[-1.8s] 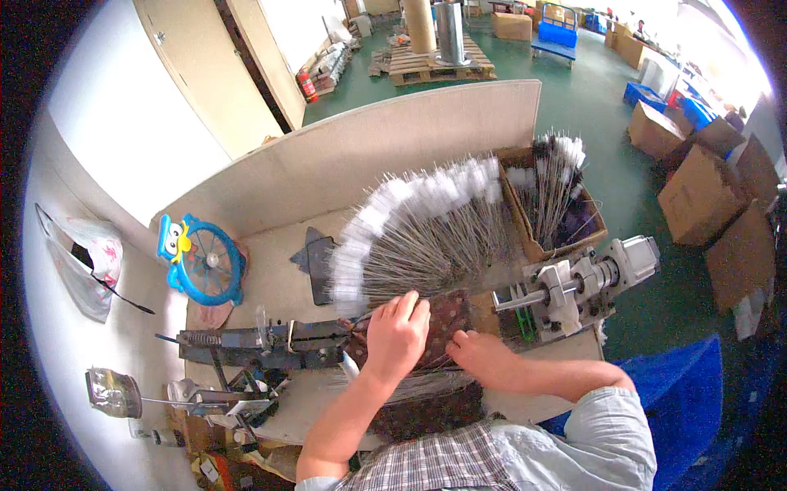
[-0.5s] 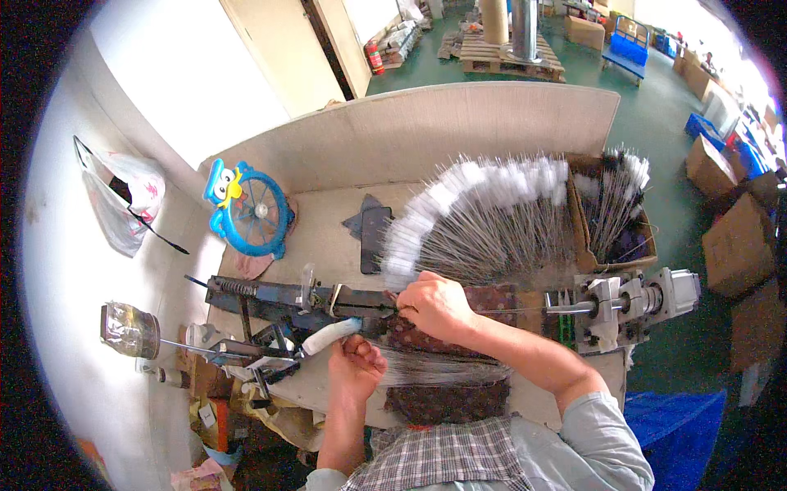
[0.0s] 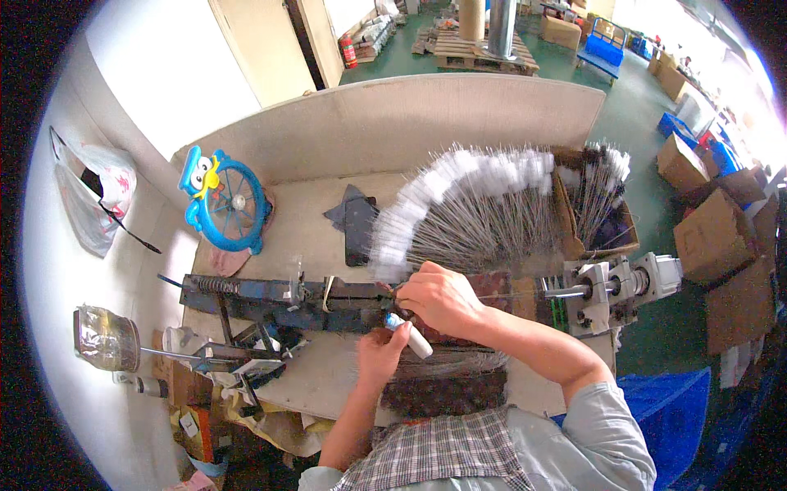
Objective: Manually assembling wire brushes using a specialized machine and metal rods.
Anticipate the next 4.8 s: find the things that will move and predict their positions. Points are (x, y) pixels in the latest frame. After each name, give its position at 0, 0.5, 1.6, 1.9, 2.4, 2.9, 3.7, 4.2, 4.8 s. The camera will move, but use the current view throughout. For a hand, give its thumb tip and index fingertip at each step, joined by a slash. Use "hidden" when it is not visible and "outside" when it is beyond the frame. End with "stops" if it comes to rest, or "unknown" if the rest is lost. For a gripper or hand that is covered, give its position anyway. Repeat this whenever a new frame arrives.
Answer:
white clamp lever handle: (411, 336) (392, 331) stops
small yellow bristle holder: hidden hidden (442, 296) (462, 296) (474, 314) (414, 292) (427, 302) (424, 297) hidden
metal brush wire: (494, 297) (517, 295) stops
tuft of white bristles: hidden hidden (398, 329) (441, 299) (452, 294) (413, 300) (409, 301) (414, 299) (405, 304)
left hand: (404, 324)/(404, 335) (416, 337)/(402, 334) (402, 341)/(409, 340) (442, 309)/(445, 306) (451, 300)/(455, 299) (410, 305)/(419, 309) (390, 307)/(407, 300) (418, 305)/(415, 299) (395, 309)/(407, 300)
right hand: (408, 305)/(407, 299) (431, 311)/(421, 301) (459, 298)/(453, 284) (475, 298)/(470, 286) (489, 312)/(481, 299) (427, 296)/(427, 291) (422, 312)/(421, 288) (442, 312)/(431, 297) (418, 315)/(409, 297)

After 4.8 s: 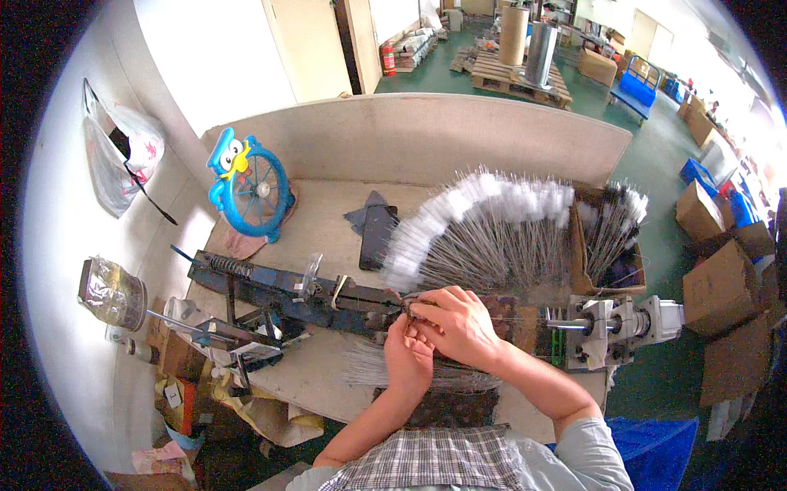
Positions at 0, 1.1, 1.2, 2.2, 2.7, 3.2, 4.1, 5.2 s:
small yellow bristle holder: hidden hidden hidden (422, 307) (422, 309) (427, 323) stops
metal brush wire: (516, 320) (516, 320) (516, 320) (516, 320) (484, 322) (483, 317) (483, 317) (504, 311)
tuft of white bristles: (412, 314) (423, 311) (424, 310) (424, 309) (427, 315) (442, 308) (442, 308) (448, 321)
left hand: (402, 317)/(415, 310) (415, 317)/(417, 315) (415, 317)/(416, 315) (424, 317)/(420, 309) (384, 315)/(414, 308) (372, 349)/(375, 335) (327, 365)/(335, 364) (496, 329)/(495, 321)
right hand: (424, 326)/(417, 307) (439, 325)/(438, 310) (439, 325)/(437, 310) (443, 326)/(441, 310) (459, 330)/(456, 321) (481, 360)/(478, 350) (507, 382)/(501, 375) (553, 307)/(551, 291)

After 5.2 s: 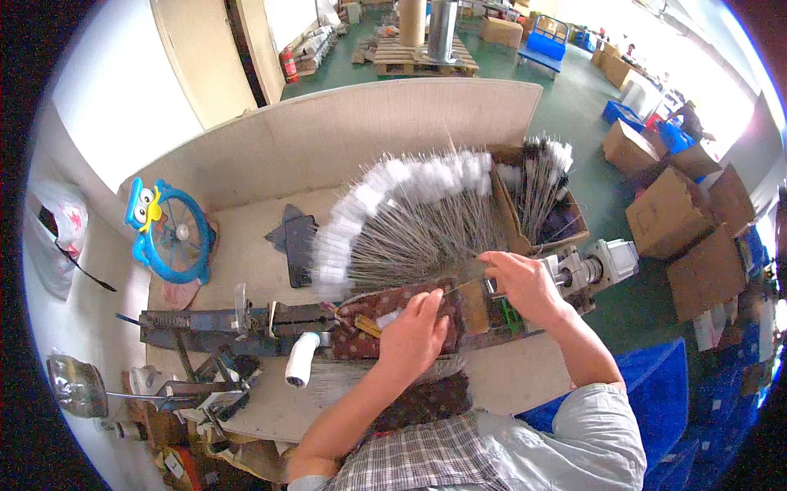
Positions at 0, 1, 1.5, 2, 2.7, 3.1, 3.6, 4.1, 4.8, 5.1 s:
white clamp lever handle: (301, 358) (298, 363) (358, 351) (344, 350) (351, 353) stops
small yellow bristle holder: (368, 327) hidden hidden hidden (387, 345) (392, 314) (410, 307) (363, 301) (369, 317) hidden
metal brush wire: (467, 252) (437, 307) (444, 303) (462, 302) stops
tuft of white bristles: hidden hidden hidden hidden (252, 381) (323, 362) (387, 307) (354, 315) stops
left hand: (440, 313)/(437, 306) (298, 359)/(325, 364) (365, 348)/(361, 349) (370, 353)/(356, 346) (248, 387)/(253, 387) (313, 375)/(320, 376) (388, 318)/(393, 317) (357, 322)/(365, 324) (327, 326)/(351, 316) (354, 322)/(357, 321)
right hand: (493, 277)/(486, 261) (346, 322)/(348, 319) (356, 318)/(352, 314) (370, 341)/(363, 333) (399, 347)/(386, 337) (404, 315)/(398, 301) (428, 308)/(424, 294) (381, 304)/(380, 293) (362, 329)/(358, 305) (374, 326)/(365, 309)

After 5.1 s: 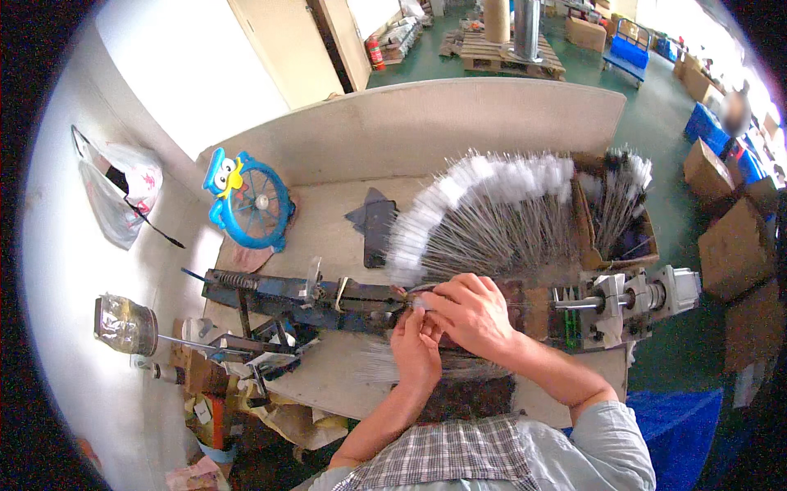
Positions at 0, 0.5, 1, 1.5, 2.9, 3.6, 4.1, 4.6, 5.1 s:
white clamp lever handle: (410, 339) (410, 339) (410, 339) (410, 339) (410, 339) (410, 339) (410, 339) (370, 334) (361, 335)
metal brush wire: (524, 306) (524, 306) (524, 306) (524, 306) (482, 315) (491, 311) (491, 311) (491, 311) (517, 325)
metal brush wire: hidden hidden hidden hidden hidden hidden (455, 407) (457, 404) (537, 253)
tuft of white bristles: (419, 303) (415, 304) (416, 306) (419, 303) (427, 312) (435, 305) (435, 305) (435, 305) hidden
left hand: (417, 310)/(420, 309) (419, 312)/(419, 311) (407, 310)/(415, 314) (417, 307)/(420, 308) (382, 316)/(418, 305) (244, 386)/(259, 384) (323, 379)/(328, 373) (361, 317)/(377, 321) (505, 358)/(508, 355)
right hand: (436, 316)/(430, 299) (430, 319)/(424, 304) (421, 314)/(417, 293) (437, 315)/(432, 301) (463, 322)/(461, 312) (458, 404)/(461, 400) (492, 404)/(491, 400) (494, 404)/(490, 399) (579, 294)/(571, 275)

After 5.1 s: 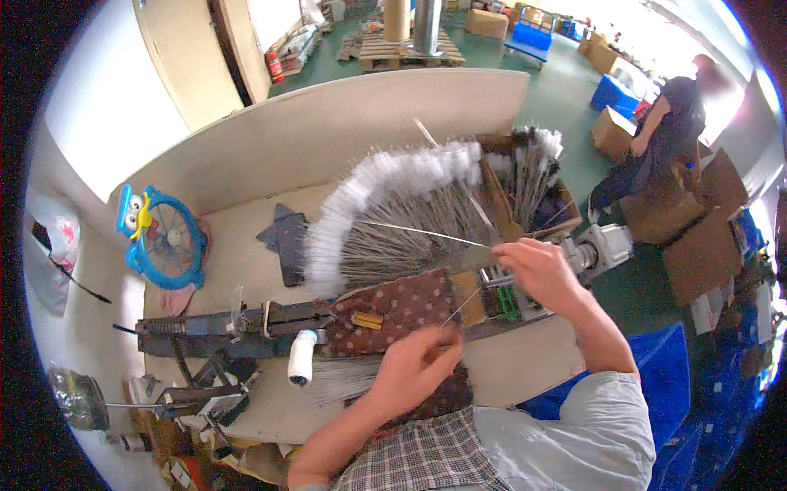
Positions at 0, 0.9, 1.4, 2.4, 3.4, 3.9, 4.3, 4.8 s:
white clamp lever handle: (301, 357) (301, 357) (356, 347) (346, 348) (346, 348) (346, 348) hidden hidden
small yellow bristle holder: (366, 320) hidden hidden (378, 333) (410, 299) (415, 305) (352, 308) (352, 316)
metal brush wire: (461, 238) (470, 287) (432, 298) (458, 293) stops
tuft of white bristles: hidden hidden hidden (247, 387) (392, 303) (391, 301) (357, 311) (351, 313)
left hand: (454, 348)/(456, 344) (362, 358)/(359, 348) (361, 343)/(356, 355) (253, 388)/(264, 387) (390, 313)/(395, 312) (390, 309)/(395, 307) (355, 317)/(365, 322) (325, 322)/(347, 309)
right hand: (513, 269)/(501, 253) (362, 321)/(363, 317) (349, 317)/(352, 316) (395, 333)/(380, 327) (423, 301)/(418, 289) (433, 306)/(425, 294) (365, 307)/(362, 298) (360, 324)/(356, 301)

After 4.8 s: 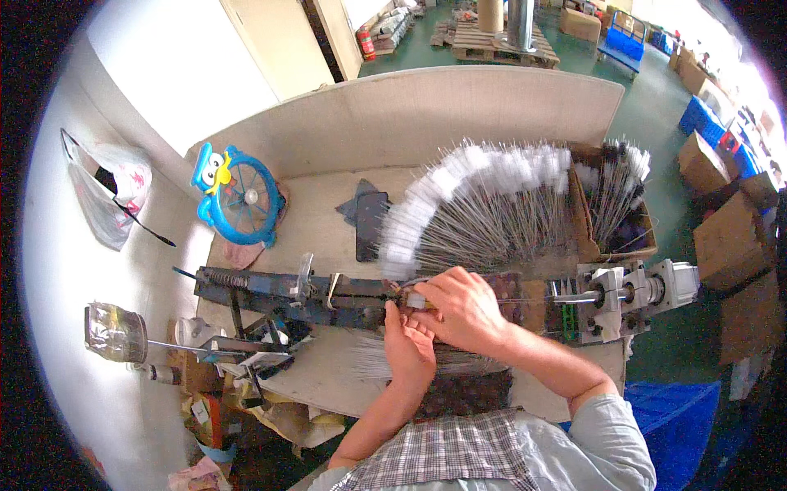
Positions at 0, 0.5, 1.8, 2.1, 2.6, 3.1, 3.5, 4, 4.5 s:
small yellow bristle holder: (416, 303) hidden hidden hidden hidden hidden (422, 295) (421, 306) (434, 317)
metal brush wire: (516, 300) (516, 300) (516, 300) (516, 300) (516, 300) (516, 300) (516, 300) (487, 294) (482, 298)
left hand: (387, 304)/(412, 294) (418, 304)/(418, 300) (411, 305)/(418, 302) (415, 305)/(417, 299) (417, 304)/(415, 298) (419, 306)/(415, 294) (407, 304)/(414, 295) (385, 312)/(415, 300) (240, 385)/(255, 386)
right hand: (422, 312)/(422, 289) (438, 314)/(432, 298) (435, 314)/(427, 296) (435, 312)/(428, 294) (440, 313)/(434, 296) (438, 314)/(430, 297) (445, 312)/(441, 293) (463, 314)/(458, 303) (480, 355)/(478, 352)

